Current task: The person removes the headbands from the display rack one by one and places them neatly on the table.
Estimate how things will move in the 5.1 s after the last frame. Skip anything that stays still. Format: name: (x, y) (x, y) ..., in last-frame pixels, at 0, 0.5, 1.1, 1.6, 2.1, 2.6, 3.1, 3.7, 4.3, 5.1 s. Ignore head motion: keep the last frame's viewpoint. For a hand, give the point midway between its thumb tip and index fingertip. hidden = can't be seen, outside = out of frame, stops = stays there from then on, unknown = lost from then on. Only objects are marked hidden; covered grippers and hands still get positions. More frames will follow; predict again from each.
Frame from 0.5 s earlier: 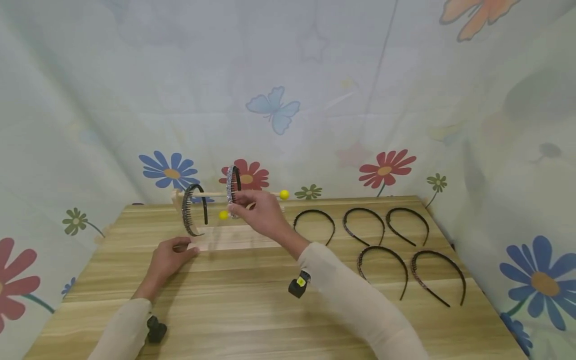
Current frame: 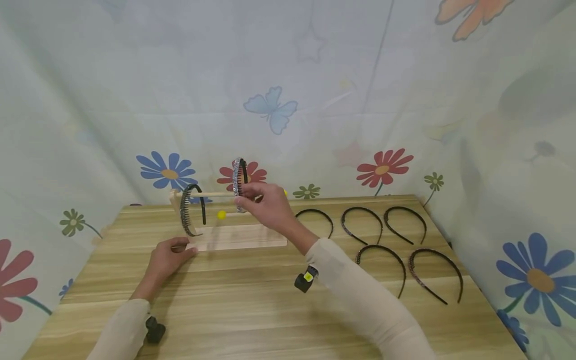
black toothed headband with silvery-blue decoration: (239, 183) (256, 177) (273, 173) (287, 179) (297, 188) (307, 205) (315, 221) (321, 238) (326, 254) (325, 265)
right hand: (232, 196) (246, 189) (263, 186) (274, 191) (283, 197) (290, 207) (295, 219) (299, 236) (303, 248) (302, 256)

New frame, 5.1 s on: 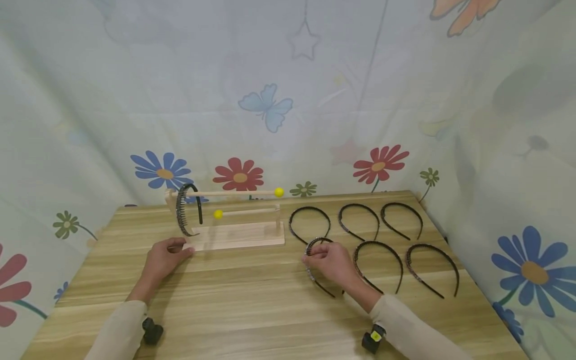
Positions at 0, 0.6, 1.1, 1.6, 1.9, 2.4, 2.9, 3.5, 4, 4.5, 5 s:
right hand: (300, 254) (296, 260) (295, 261) (294, 264) (295, 262) (291, 244) (264, 223) (220, 216) (190, 215) (177, 215) (177, 218)

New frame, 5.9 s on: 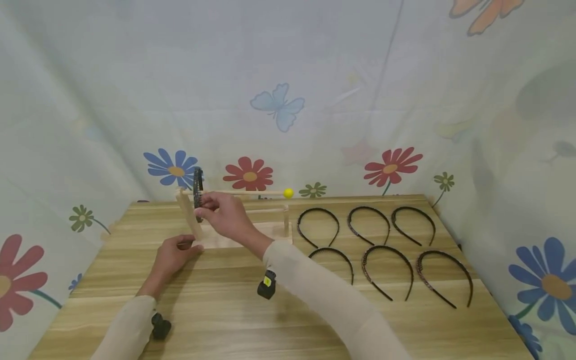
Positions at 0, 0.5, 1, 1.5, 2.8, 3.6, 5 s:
dark toothed headband: (198, 192) (208, 181) (220, 172) (240, 171) (290, 176) (298, 204) (281, 257)
right hand: (194, 207) (203, 196) (215, 185) (234, 185) (280, 184) (282, 202) (259, 251)

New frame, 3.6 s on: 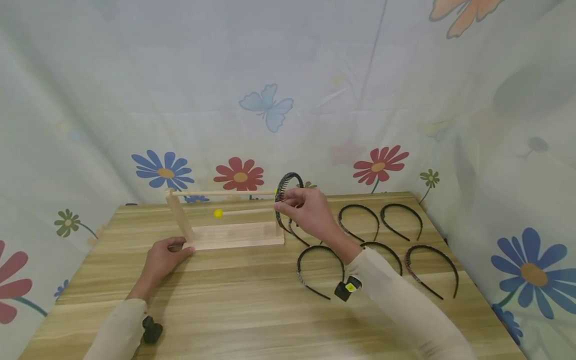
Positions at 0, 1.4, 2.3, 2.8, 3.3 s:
dark toothed headband: (289, 203) (272, 257) (271, 266) stops
right hand: (273, 201) (251, 250) (248, 258) (244, 260) (242, 266)

